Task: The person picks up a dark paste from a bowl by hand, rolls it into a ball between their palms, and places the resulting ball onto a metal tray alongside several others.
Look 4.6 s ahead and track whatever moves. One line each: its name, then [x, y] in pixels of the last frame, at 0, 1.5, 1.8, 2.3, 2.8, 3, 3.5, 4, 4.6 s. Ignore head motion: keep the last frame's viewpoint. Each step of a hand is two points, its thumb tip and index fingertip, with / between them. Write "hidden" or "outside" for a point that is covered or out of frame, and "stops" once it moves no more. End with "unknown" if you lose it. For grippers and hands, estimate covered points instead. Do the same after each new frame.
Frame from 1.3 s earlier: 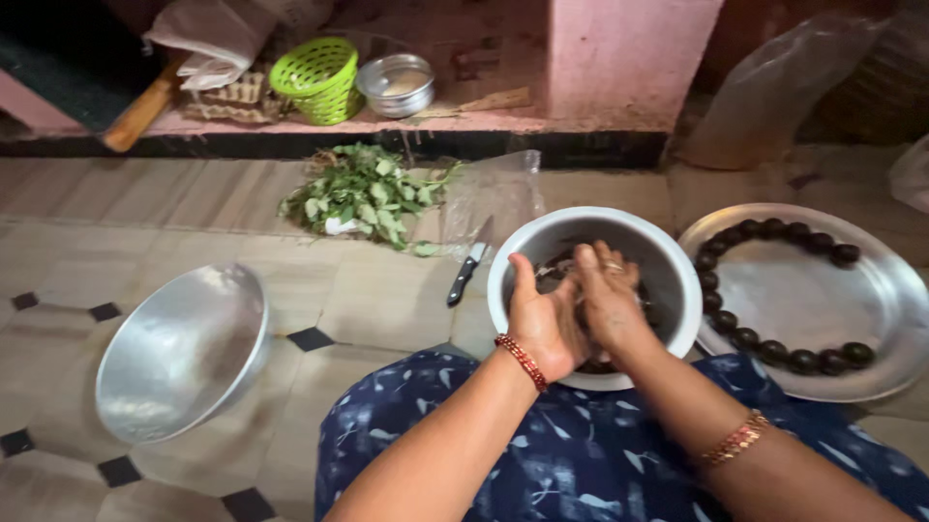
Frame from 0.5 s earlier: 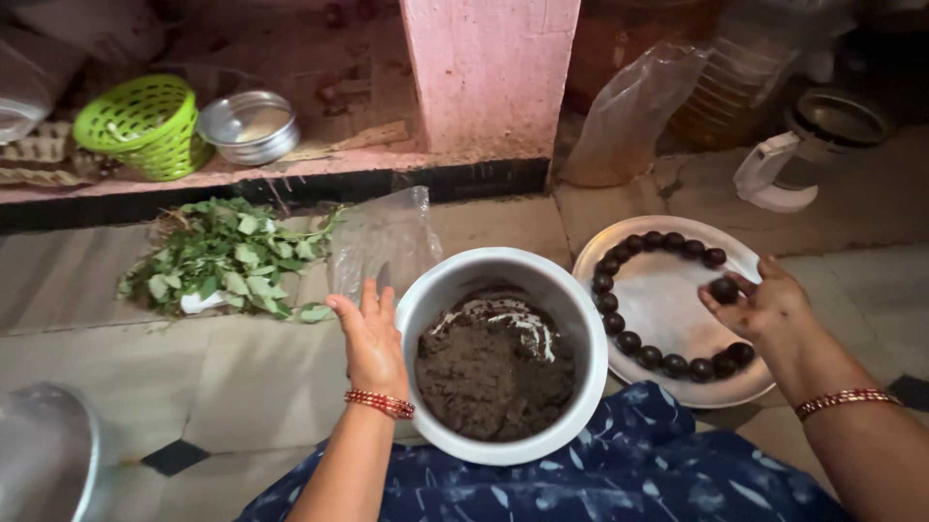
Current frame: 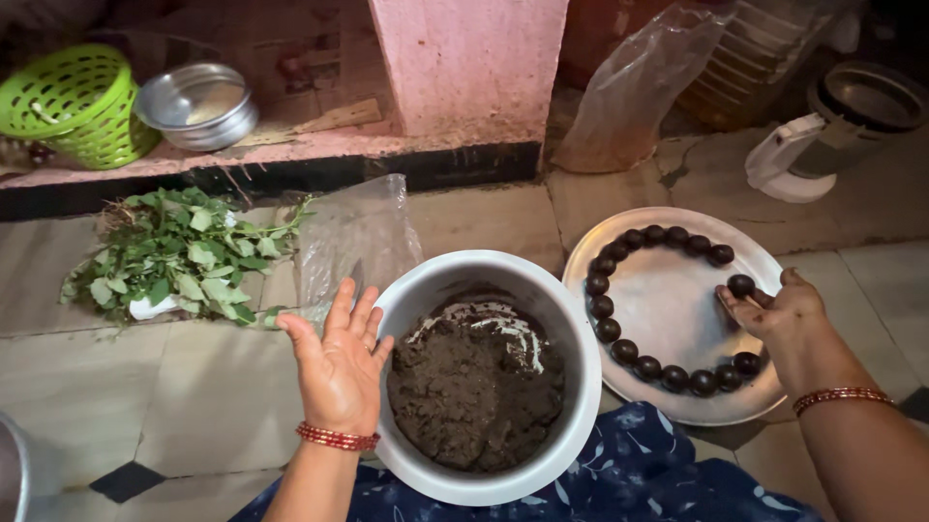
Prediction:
dark paste ball: [740, 286] hidden [719, 302] stops
dark paste ball: hidden hidden hidden hidden hidden [489, 381] [493, 363] [496, 346] [506, 332]
left hand: [278, 321]/[352, 281] [273, 323]/[344, 283] [261, 325]/[338, 288] [277, 325]/[355, 292] [288, 331]/[362, 299] [298, 334]/[371, 304] [310, 337]/[381, 310] [309, 334]/[381, 308] [319, 330]/[390, 308]
right hand: [792, 274]/[778, 279] [671, 236]/[679, 211] [481, 426]/[491, 390] [495, 440]/[503, 419] [475, 376]/[457, 351] [458, 356]/[454, 357] [470, 302]/[491, 340] [485, 309]/[473, 321] [492, 288]/[473, 308]

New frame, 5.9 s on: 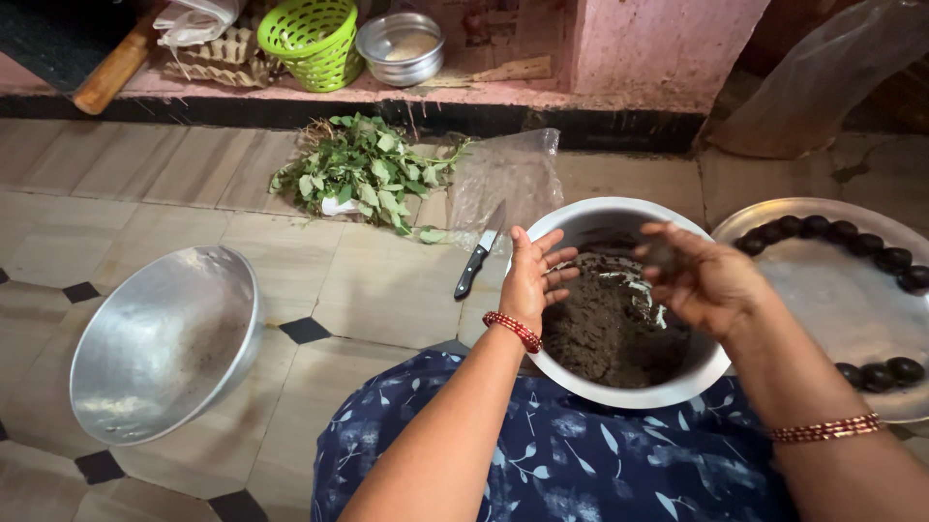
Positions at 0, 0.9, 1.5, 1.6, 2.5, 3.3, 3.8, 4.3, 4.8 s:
dark paste ball: [660, 257] [698, 262] [689, 266] [695, 269] [643, 273] [683, 258] [675, 245] [654, 266] [658, 263]
right hand: [671, 236]/[653, 243] [693, 206]/[687, 244] [691, 219]/[673, 247] [693, 204]/[695, 253] [671, 220]/[670, 256] [696, 211]/[670, 237] [681, 214]/[646, 230] [671, 201]/[673, 257] [697, 196]/[698, 251]

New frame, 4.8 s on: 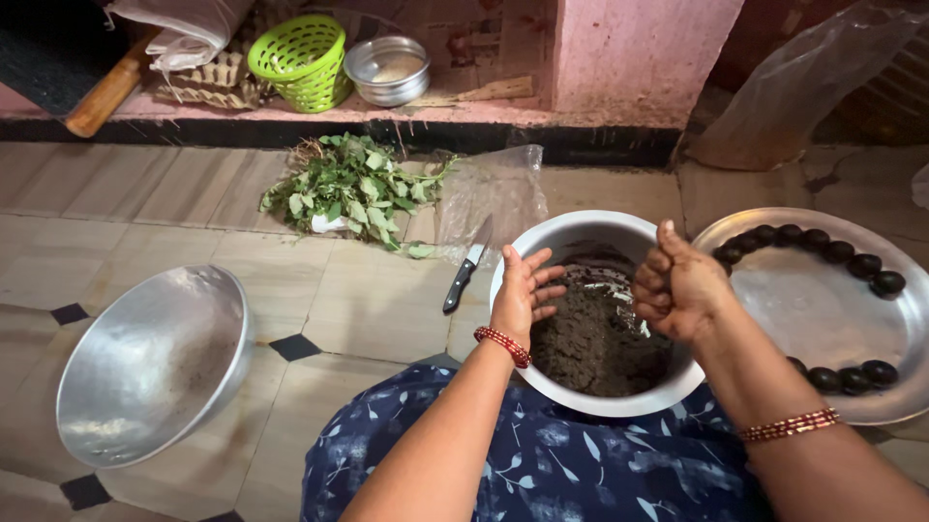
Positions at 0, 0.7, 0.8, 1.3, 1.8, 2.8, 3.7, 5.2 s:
dark paste ball: [635, 274] [640, 270] [647, 260] [627, 277] [652, 274] [670, 268] [659, 253] [633, 278]
right hand: [668, 210]/[670, 261] [649, 225]/[637, 258] [669, 229]/[646, 254] [654, 231]/[632, 261] [657, 221]/[657, 266] [678, 211]/[659, 256] [670, 216]/[631, 241] [639, 220]/[631, 267]

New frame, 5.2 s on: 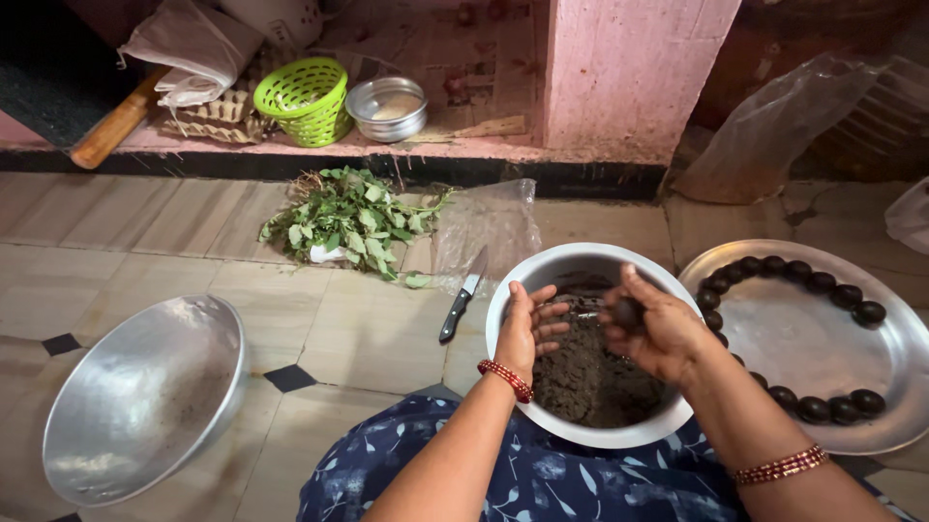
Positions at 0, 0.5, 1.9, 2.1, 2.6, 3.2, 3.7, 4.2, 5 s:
dark paste ball: [627, 312] [633, 323] [600, 329] [630, 312] [597, 339] [559, 371] [569, 372] [584, 367] [568, 390]
left hand: [511, 285]/[555, 291] [516, 284]/[559, 290] [513, 286]/[561, 288] [513, 285]/[560, 289] [498, 289]/[543, 285] [493, 293]/[587, 299] [494, 293]/[579, 303] [493, 296]/[572, 308] [501, 320]/[595, 296]
right hand: [631, 255]/[625, 301] [623, 269]/[627, 317] [622, 279]/[613, 310] [642, 263]/[607, 302] [577, 324]/[559, 316] [568, 328]/[562, 307] [581, 317]/[564, 316] [591, 312]/[585, 311] [600, 299]/[578, 269]

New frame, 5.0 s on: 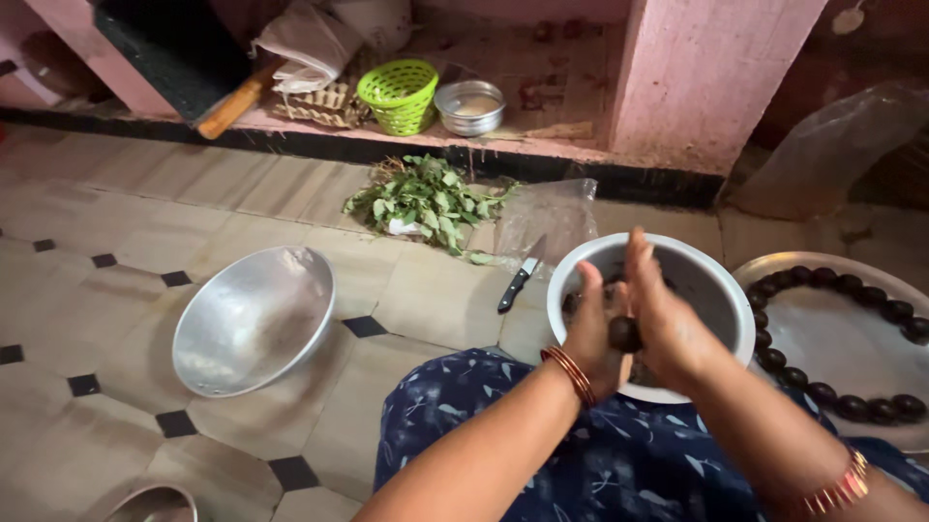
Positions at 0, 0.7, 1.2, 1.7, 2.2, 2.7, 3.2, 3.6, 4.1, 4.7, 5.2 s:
dark paste ball: [624, 334] [608, 361] [613, 374] [613, 355] [609, 361] [614, 359] [611, 368] [607, 364] [606, 359] [600, 372] [606, 378]
left hand: [578, 261]/[654, 262] [525, 253]/[642, 269] [527, 264]/[651, 276] [519, 260]/[606, 272] [526, 270]/[609, 276] [531, 262]/[607, 276] [528, 266]/[603, 277] [550, 268]/[625, 272] [553, 275]/[631, 273] [526, 267]/[613, 273] [530, 277]/[612, 279]
right hand: [663, 252]/[640, 240] [619, 322]/[618, 269] [618, 322]/[611, 274] [643, 309]/[628, 287] [623, 307]/[618, 283] [644, 316]/[627, 293] [634, 317]/[631, 291] [645, 300]/[643, 279] [639, 289]/[613, 264] [616, 330]/[612, 296] [624, 335]/[623, 290]

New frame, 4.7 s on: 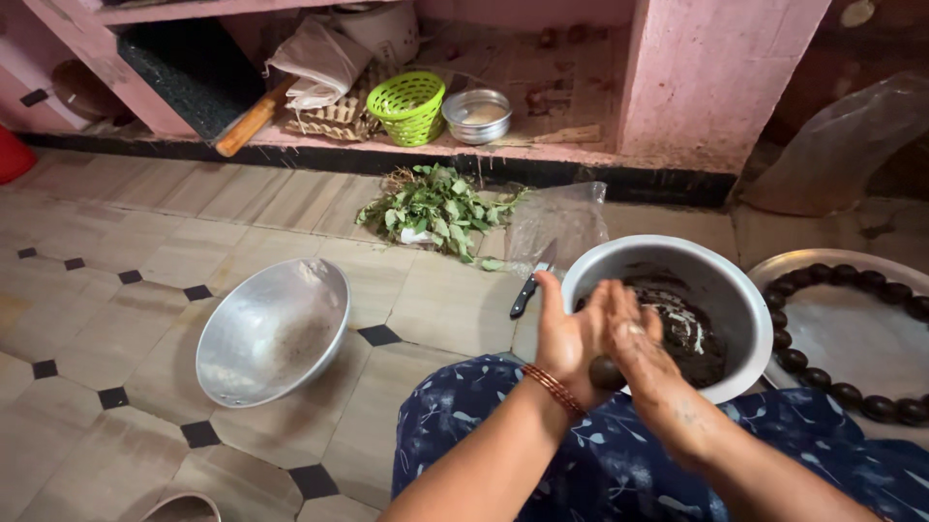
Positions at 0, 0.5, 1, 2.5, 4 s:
dark paste ball: [605, 373] [611, 378] hidden [640, 377] [611, 342]
left hand: [528, 272]/[616, 275] [532, 280]/[615, 281] [529, 285]/[617, 289] [548, 292]/[641, 298] [534, 266]/[592, 266]
right hand: [618, 331]/[615, 297] [626, 336]/[626, 291] [617, 360]/[616, 302] [631, 328]/[644, 289] [644, 291]/[603, 299]

